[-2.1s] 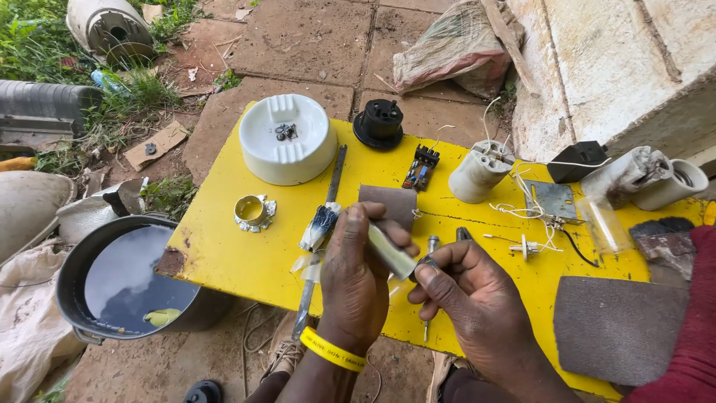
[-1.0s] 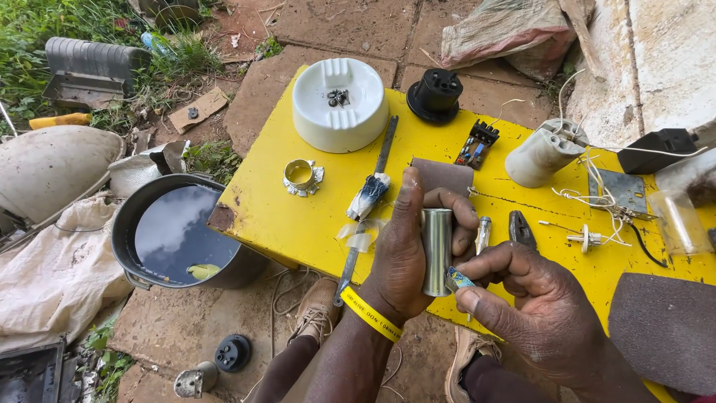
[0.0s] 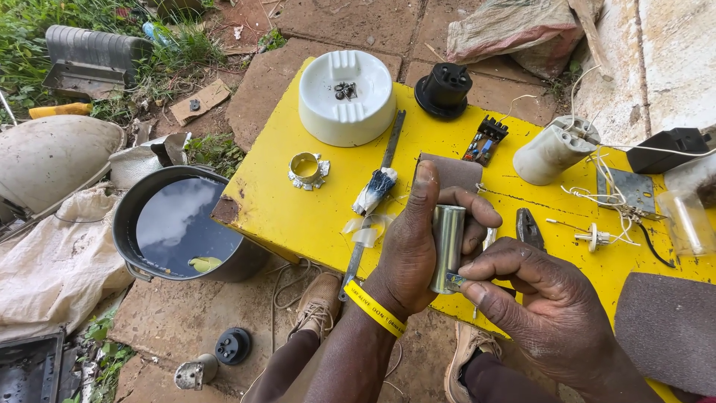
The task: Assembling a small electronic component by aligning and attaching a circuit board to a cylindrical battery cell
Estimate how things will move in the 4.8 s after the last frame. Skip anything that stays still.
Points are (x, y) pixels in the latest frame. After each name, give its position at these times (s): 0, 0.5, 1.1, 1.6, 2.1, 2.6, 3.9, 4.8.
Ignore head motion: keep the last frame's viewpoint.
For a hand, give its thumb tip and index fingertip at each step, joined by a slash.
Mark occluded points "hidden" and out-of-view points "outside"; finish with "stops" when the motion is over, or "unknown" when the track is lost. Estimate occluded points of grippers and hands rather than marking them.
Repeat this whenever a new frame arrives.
left hand: (423, 164)/(493, 223) (425, 165)/(482, 228) (425, 164)/(480, 227) (434, 168)/(474, 225) (436, 171)/(475, 229) (435, 169)/(475, 228) (431, 168)/(474, 230) (429, 169)/(477, 224)
right hand: (469, 292)/(467, 277) (464, 293)/(460, 281) (467, 288)/(463, 274) (477, 280)/(468, 268) (468, 289)/(461, 279) (468, 290)/(465, 280) (478, 284)/(471, 276) (469, 285)/(463, 276)

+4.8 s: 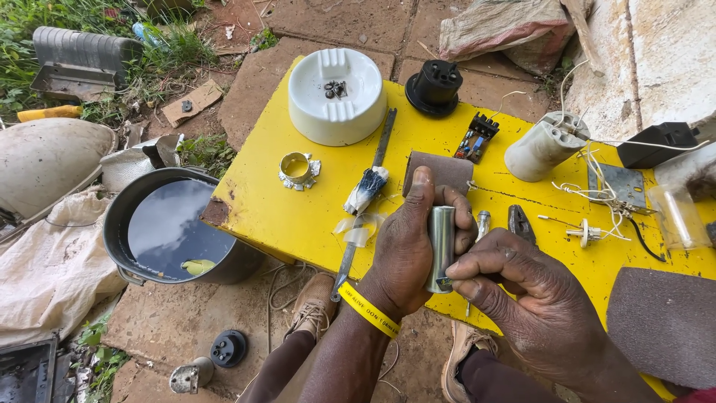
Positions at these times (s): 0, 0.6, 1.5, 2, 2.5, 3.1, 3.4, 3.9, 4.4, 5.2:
silver cylindrical battery cell: (442, 249) (442, 250) (435, 236) (439, 239) (442, 242) (430, 243) (427, 242) (431, 244) (436, 251) (438, 253)
small flat metal blade with blue-yellow label: (445, 283) (444, 286) (495, 266) (494, 269) (503, 259) (528, 248) (526, 250) (474, 262) (454, 274) (447, 284)
left hand: (418, 167)/(466, 222) (421, 169)/(470, 225) (396, 180)/(444, 212) (411, 186)/(450, 214) (402, 176)/(458, 214) (390, 162)/(452, 205) (385, 162)/(440, 211) (403, 163)/(445, 215) (404, 162)/(454, 224) (411, 165)/(454, 228)
right hand: (460, 283)/(453, 275) (459, 285)/(451, 277) (452, 283)/(450, 262) (457, 272)/(454, 271) (470, 262)/(466, 268) (484, 234)/(497, 271) (483, 267)/(487, 237) (484, 273)/(469, 248) (467, 280)/(458, 268) (461, 288)/(453, 277)

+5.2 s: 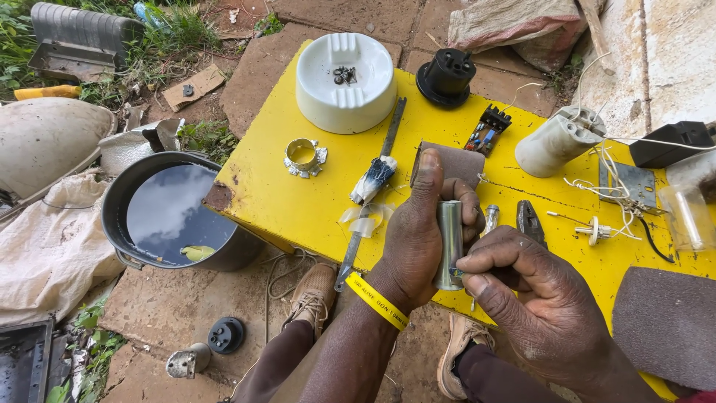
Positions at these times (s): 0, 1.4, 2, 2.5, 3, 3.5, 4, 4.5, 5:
small flat metal blade with blue-yellow label: (458, 276) (441, 298) (457, 274) (457, 270) (456, 268) (461, 281) (467, 273) (478, 262) (474, 261)
left hand: (426, 153)/(468, 220) (430, 154)/(456, 216) (440, 156)/(466, 222) (435, 156)/(464, 223) (436, 158)/(464, 223) (433, 158)/(466, 224) (430, 155)/(468, 222) (437, 153)/(473, 220) (417, 150)/(456, 206)
right hand: (471, 281)/(463, 270) (454, 297)/(445, 293) (471, 277)/(461, 269) (472, 273)/(462, 266) (474, 274)/(462, 268) (477, 281)/(465, 274) (482, 275)/(473, 267) (495, 263)/(484, 252) (482, 270)/(478, 254)

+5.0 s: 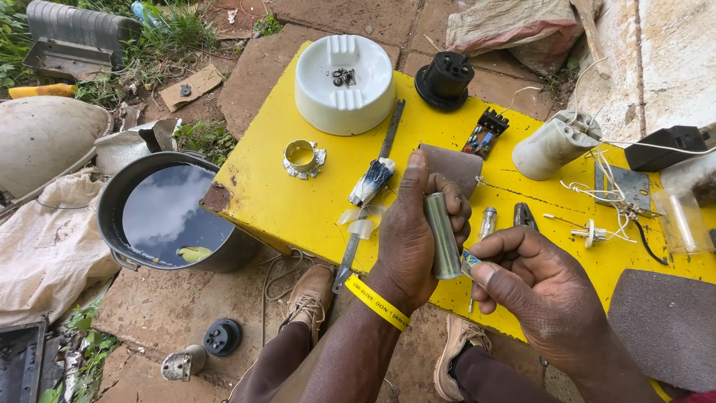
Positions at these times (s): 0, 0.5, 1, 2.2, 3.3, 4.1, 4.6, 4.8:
silver cylindrical battery cell: (442, 236) (441, 238) (441, 238) (456, 234) (457, 243) stops
small flat metal blade with blue-yellow label: (471, 263) (469, 273) (473, 278) (485, 275) (461, 269) stops
left hand: (415, 153)/(454, 208) (404, 155)/(451, 212) (404, 156)/(452, 213) (453, 169)/(461, 199) (475, 179)/(469, 214) (473, 180)/(470, 213) (468, 177)/(469, 208) (466, 175)/(468, 208)
right hand: (479, 272)/(475, 256) (467, 288)/(469, 262) (471, 286)/(476, 265) (487, 274)/(489, 255) (473, 279)/(466, 266) stops

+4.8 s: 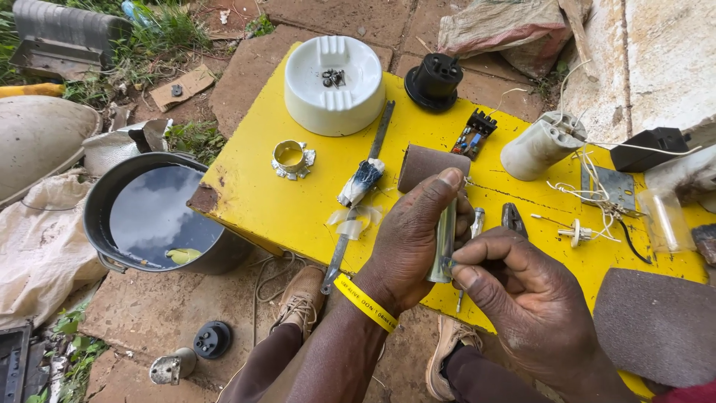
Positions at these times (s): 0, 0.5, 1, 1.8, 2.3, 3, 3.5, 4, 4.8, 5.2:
silver cylindrical battery cell: (445, 240) (445, 240) (446, 242) (446, 237) (449, 239) (442, 238) (442, 244) (448, 244) (447, 205) (479, 214)
small flat metal blade with blue-yellow label: (449, 264) (451, 264) (444, 270) (445, 268) (447, 271) (447, 268) (449, 288) (491, 254) (492, 222) (551, 219)
left hand: (454, 175)/(456, 207) (453, 175)/(455, 207) (460, 181)/(460, 213) (455, 177)/(455, 214) (448, 179)/(461, 215) (444, 181)/(441, 210) (443, 181)/(454, 215) (435, 165)/(474, 206) (390, 158)/(425, 173) (441, 163)/(454, 199)
right hand: (463, 273)/(456, 262) (464, 271)/(458, 262) (455, 277)/(452, 267) (458, 272)/(453, 265) (459, 277)/(453, 268) (460, 274)/(455, 267) (459, 286)/(453, 281) (507, 262)/(492, 237) (503, 232)/(487, 224) (508, 233)/(502, 201)

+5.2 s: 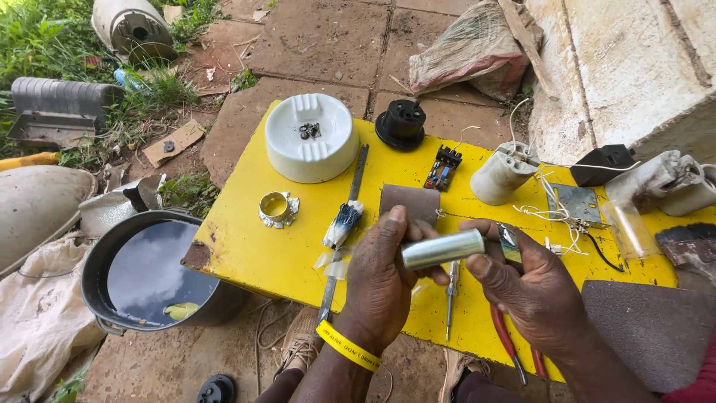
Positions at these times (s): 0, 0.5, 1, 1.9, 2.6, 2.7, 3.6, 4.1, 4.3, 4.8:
silver cylindrical battery cell: (442, 249) (449, 286) (439, 272) (427, 267) (436, 268) (436, 270) (438, 270) (443, 271) (440, 270) (432, 264)
small flat metal blade with blue-yellow label: (509, 244) (510, 263) (494, 235) (472, 251) (458, 254) (458, 254) (456, 254) (465, 254) stops
left hand: (397, 209)/(415, 240) (441, 256)/(484, 263) (415, 229)/(468, 254) (399, 225)/(451, 234) (411, 229)/(453, 237) (411, 230)/(452, 239) (411, 235)/(454, 241) (418, 237)/(458, 243) (414, 234)/(460, 237) (415, 224)/(433, 243)
right hand: (473, 262)/(465, 232) (479, 288)/(443, 253) (507, 242)/(473, 222) (474, 262)/(478, 245) (455, 265)/(466, 257) (454, 264)/(465, 257) (453, 262)/(465, 259) (462, 261)/(472, 259) (457, 261)/(467, 256) (465, 265)/(474, 259)

